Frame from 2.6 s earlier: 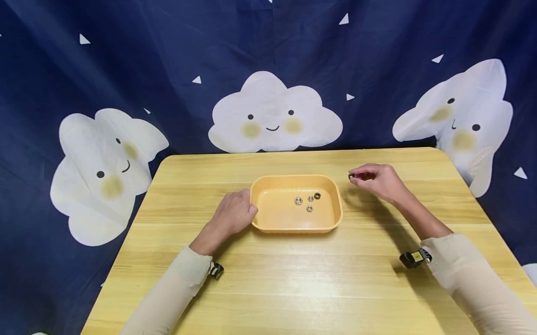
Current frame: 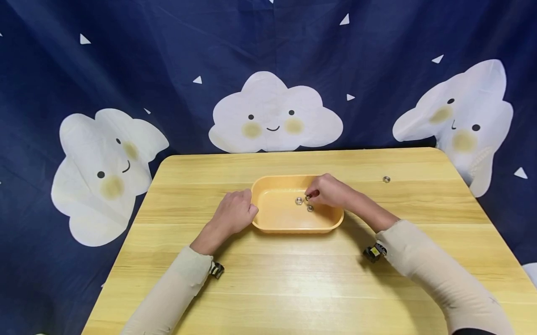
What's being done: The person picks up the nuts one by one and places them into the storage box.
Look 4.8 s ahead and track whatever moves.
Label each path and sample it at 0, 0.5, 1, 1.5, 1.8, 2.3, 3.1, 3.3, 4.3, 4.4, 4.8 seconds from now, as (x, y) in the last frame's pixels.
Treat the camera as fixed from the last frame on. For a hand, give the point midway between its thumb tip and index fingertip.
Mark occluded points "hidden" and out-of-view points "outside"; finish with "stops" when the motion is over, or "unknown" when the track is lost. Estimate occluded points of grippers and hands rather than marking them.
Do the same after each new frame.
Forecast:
right hand: (307, 201) (306, 205) (305, 207) (308, 206) (306, 198) (310, 191) (330, 177) (336, 176) (359, 174) (360, 174) (368, 174)

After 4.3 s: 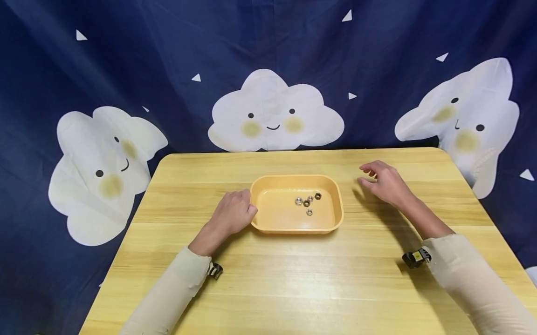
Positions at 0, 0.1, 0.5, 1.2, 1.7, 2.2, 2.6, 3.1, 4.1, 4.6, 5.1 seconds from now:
silver hex nut: (388, 180) (388, 180) (388, 180) (388, 180) (389, 178) (387, 179) (386, 179) (381, 179) (369, 177) (362, 175) (355, 175)
right hand: (360, 175) (361, 174) (369, 174) (382, 177) (386, 177) (385, 180) (385, 180) (382, 178) (367, 176) (360, 176) (353, 175)

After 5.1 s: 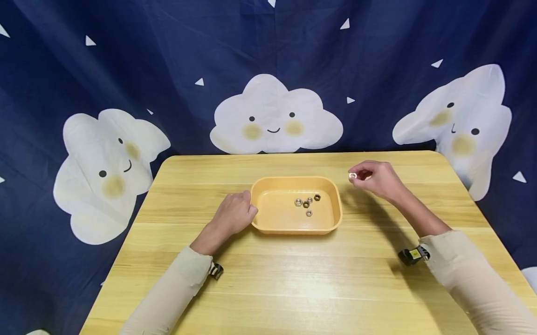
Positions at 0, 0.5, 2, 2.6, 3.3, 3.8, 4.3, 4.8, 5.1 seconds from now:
silver hex nut: (352, 176) (344, 175) (315, 183) (306, 192) (301, 200) (299, 204) (298, 207) stops
right hand: (351, 177) (341, 176) (312, 185) (302, 195) (299, 202) (298, 204) (297, 209) stops

